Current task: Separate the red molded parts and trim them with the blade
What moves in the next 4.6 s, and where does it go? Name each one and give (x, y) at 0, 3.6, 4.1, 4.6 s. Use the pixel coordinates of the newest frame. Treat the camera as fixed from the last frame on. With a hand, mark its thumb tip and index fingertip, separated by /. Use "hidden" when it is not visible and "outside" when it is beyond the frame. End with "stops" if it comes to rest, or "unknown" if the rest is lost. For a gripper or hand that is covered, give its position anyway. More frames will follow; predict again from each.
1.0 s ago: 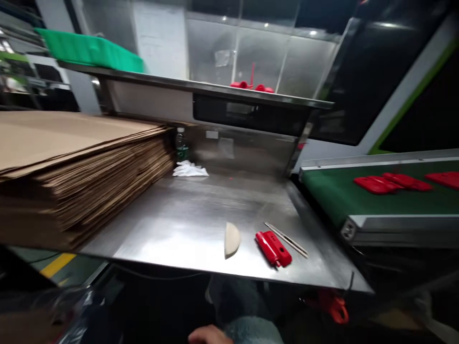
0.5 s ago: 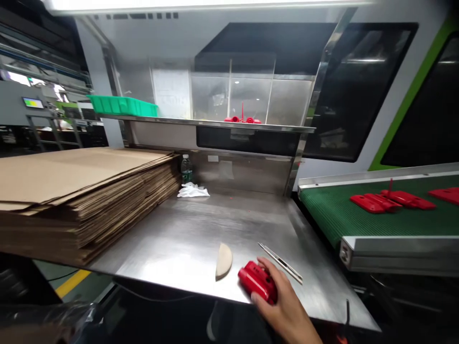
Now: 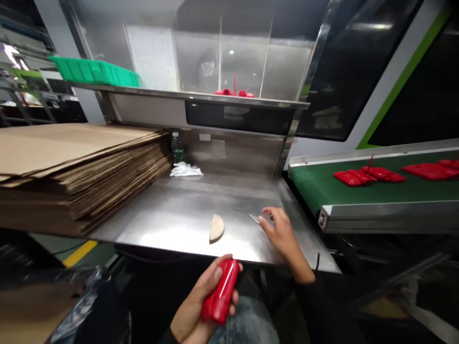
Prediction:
red molded plastic part: (221, 290) (223, 335) (228, 331) (214, 298)
slim metal trimming knife: (263, 224) hidden hidden (265, 268)
left hand: (226, 272)/(231, 260) (212, 290)/(210, 271) (210, 281)/(218, 276) (199, 269)/(206, 268)

